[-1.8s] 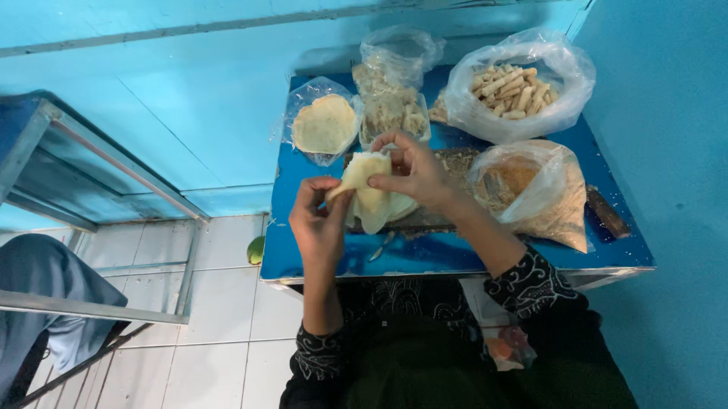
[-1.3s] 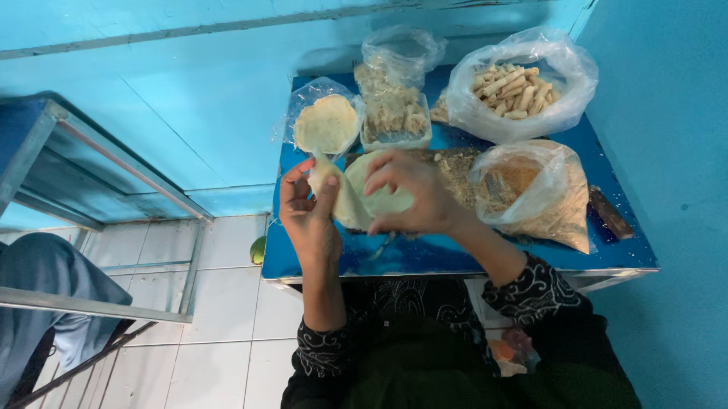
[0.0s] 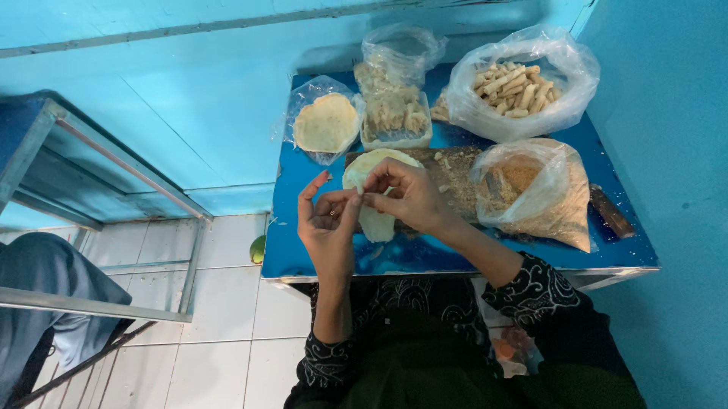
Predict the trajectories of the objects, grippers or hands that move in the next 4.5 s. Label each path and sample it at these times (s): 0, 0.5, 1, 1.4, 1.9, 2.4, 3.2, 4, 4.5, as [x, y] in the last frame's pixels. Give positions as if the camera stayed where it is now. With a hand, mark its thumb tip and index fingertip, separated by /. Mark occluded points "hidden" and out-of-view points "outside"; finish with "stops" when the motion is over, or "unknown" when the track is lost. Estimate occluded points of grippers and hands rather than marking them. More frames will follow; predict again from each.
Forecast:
thin round pastry wrapper: [374, 216] [378, 218] [367, 196] [374, 196] [290, 192] [279, 205] [331, 191] [390, 187] [386, 181]
thin round pastry wrapper: hidden hidden hidden hidden [447, 125] [382, 175] [384, 177] hidden hidden
left hand: [353, 197]/[326, 174] [352, 201]/[330, 178] [345, 192]/[318, 173] [366, 191]/[334, 162] [277, 199]/[262, 176] [270, 206]/[250, 185] [316, 179]/[297, 147] [367, 167]/[366, 137] [358, 161]/[357, 142]
right hand: [368, 200]/[369, 188] [367, 197]/[370, 189] [376, 181]/[377, 168] [372, 175]/[364, 159] [463, 90]/[450, 89] [389, 193]/[391, 188] [393, 167]/[374, 145] [398, 172]/[389, 142] [389, 156]/[386, 131]

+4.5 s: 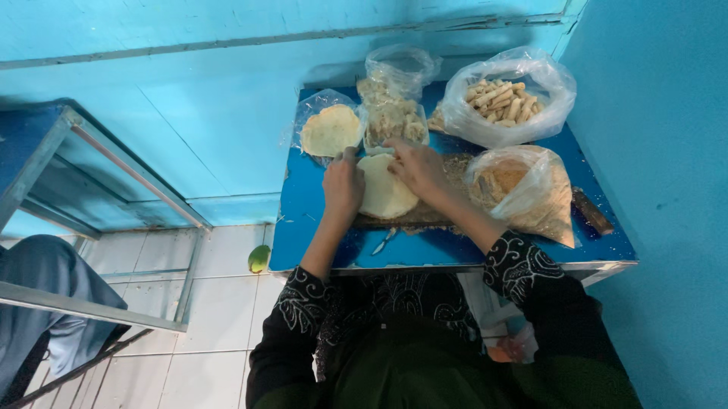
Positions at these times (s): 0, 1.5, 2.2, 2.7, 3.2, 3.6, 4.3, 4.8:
thin round pastry wrappers: [331, 131] [326, 127] [336, 133] [293, 105] [370, 172] [392, 180] [387, 221] [392, 219]
left hand: [358, 170]/[357, 152] [311, 121]/[309, 113] [335, 158]/[335, 147] [267, 94]/[281, 97] [339, 158]/[359, 151] [374, 210]/[375, 186] [380, 225]/[377, 215] [387, 234]/[386, 223]
right hand: [387, 166]/[385, 143] [393, 224]/[393, 218] [393, 224]/[393, 218] [390, 223]/[391, 217] [403, 183]/[413, 141] [423, 170]/[437, 135] [403, 213]/[400, 206] [409, 220]/[412, 211]

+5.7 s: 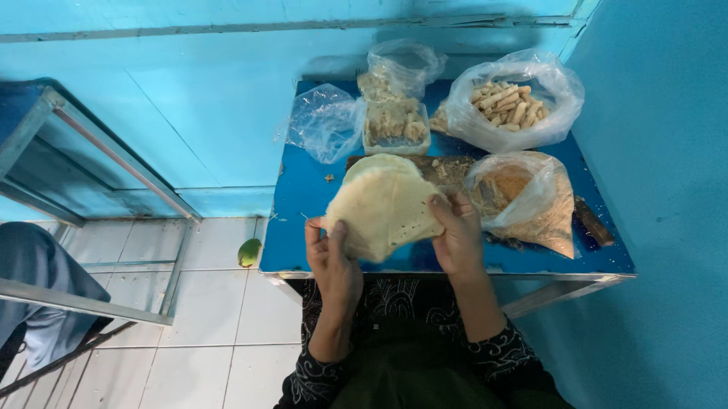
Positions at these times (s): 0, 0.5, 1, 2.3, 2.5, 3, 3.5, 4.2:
thin round pastry wrappers: [378, 214] [307, 224] [302, 222] [323, 232] [318, 232] [343, 211] [393, 205] [387, 198]
thin round pastry wrapper: hidden [451, 192] [368, 182] [379, 186] [379, 186] [378, 168] stops
left hand: [339, 225]/[334, 223] [271, 238]/[268, 232] [272, 222]/[268, 217] [296, 210]/[288, 210] [293, 209]/[288, 207] [311, 201]/[325, 197] [349, 202]/[347, 184] [364, 207]/[357, 185]
right hand: [432, 202]/[434, 194] [486, 178]/[489, 173] [385, 158]/[395, 149] [404, 194]/[404, 187] [399, 199]/[401, 193] [370, 237]/[365, 218] [430, 196]/[412, 190] [413, 187]/[413, 173]

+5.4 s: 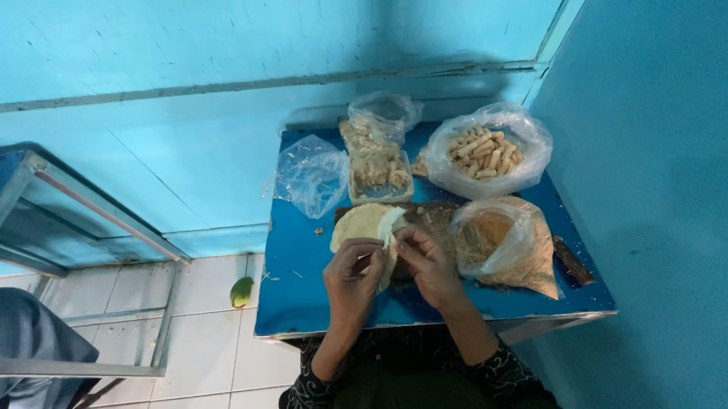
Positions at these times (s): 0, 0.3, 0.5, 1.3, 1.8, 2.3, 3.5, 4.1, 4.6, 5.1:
thin round pastry wrappers: [389, 244] [388, 243] [384, 249] [310, 285] [289, 293] [289, 293] [289, 293] [307, 292] [363, 252] [367, 244]
thin round pastry wrapper: hidden hidden hidden [469, 237] [355, 245] [375, 258] [370, 238] [370, 244] [364, 229] [364, 229]
left hand: [379, 252]/[379, 248] [391, 258]/[383, 247] [364, 240]/[368, 237] [290, 259]/[285, 256] [317, 243]/[363, 233] [325, 240]/[365, 228] [352, 235]/[346, 208] [301, 269]/[288, 263] [338, 244]/[324, 234] [347, 243]/[347, 222]
right hand: [401, 242]/[397, 241] [402, 246]/[398, 243] [415, 234]/[408, 232] [480, 224]/[489, 209] [359, 269]/[354, 246] [409, 245]/[409, 220] [386, 214]/[391, 192] [384, 240]/[385, 227] [384, 239]/[381, 230] [375, 253]/[374, 243]

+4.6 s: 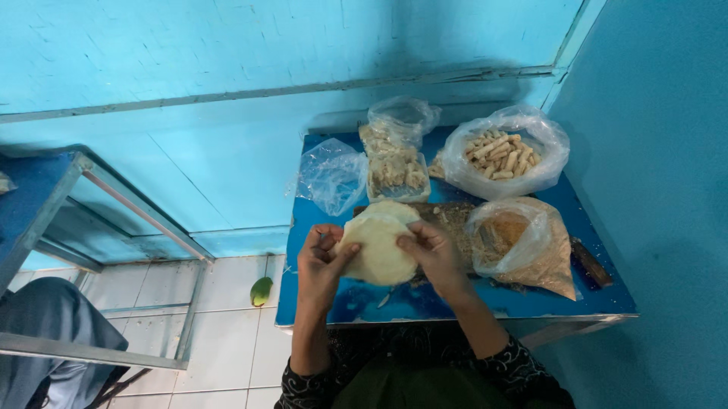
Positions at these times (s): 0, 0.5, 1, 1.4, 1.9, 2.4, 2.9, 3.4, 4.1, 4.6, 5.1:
thin round pastry wrappers: [379, 249] [383, 241] [395, 261] [397, 254] [396, 258] [395, 252] [393, 253] [401, 260] [403, 259] [399, 258] [313, 251]
left hand: [355, 243]/[341, 233] [364, 242]/[364, 223] [388, 254]/[381, 239] [392, 256]/[389, 244] [380, 253]/[384, 244] [370, 253]/[381, 244] [393, 253]/[386, 238] [389, 252]/[388, 248] [396, 257]/[390, 241] [380, 249]/[387, 248] [286, 247]/[292, 241]
right hand: [400, 240]/[397, 231] [391, 253]/[390, 242] [402, 256]/[397, 249] [407, 249]/[403, 245] [406, 241]/[406, 228] [404, 236]/[404, 215] [395, 250]/[397, 239] [406, 253]/[405, 249] [408, 252]/[415, 241] [415, 242]/[409, 229] [477, 211]/[472, 204]

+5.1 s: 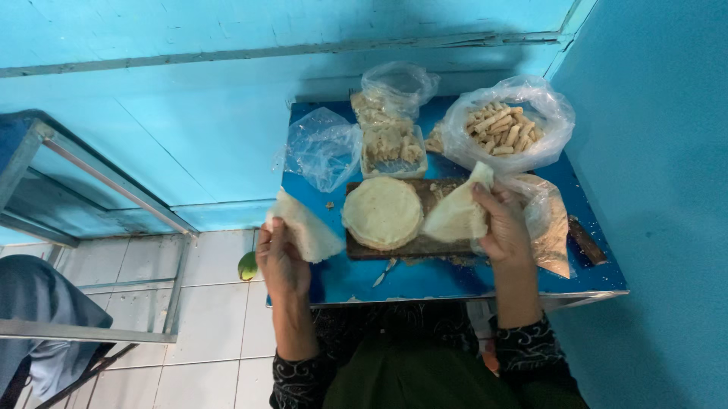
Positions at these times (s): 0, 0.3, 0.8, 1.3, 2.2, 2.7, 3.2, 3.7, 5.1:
thin round pastry wrappers: [305, 228] [316, 224] [313, 227] [311, 229] [387, 210] [382, 185] [382, 205] [337, 246] [383, 210]
thin round pastry wrapper: [460, 210] [389, 199] [382, 212] [382, 212] [383, 217] [383, 222] [383, 222] [383, 222] hidden
left hand: [275, 223]/[281, 216] [282, 224]/[287, 220] [287, 225]/[291, 223] [288, 226]/[293, 224] [362, 207]/[356, 195] [340, 194]/[329, 164] [337, 206]/[320, 176] [310, 212]/[308, 186] [357, 204]/[353, 198]
right hand: [472, 186]/[467, 179] [407, 180]/[400, 168] [400, 194]/[397, 169] [389, 189]/[390, 173] [403, 204]/[401, 174] [420, 181]/[416, 143] [417, 211]/[416, 186] [349, 307]/[324, 315] [398, 201]/[395, 191]

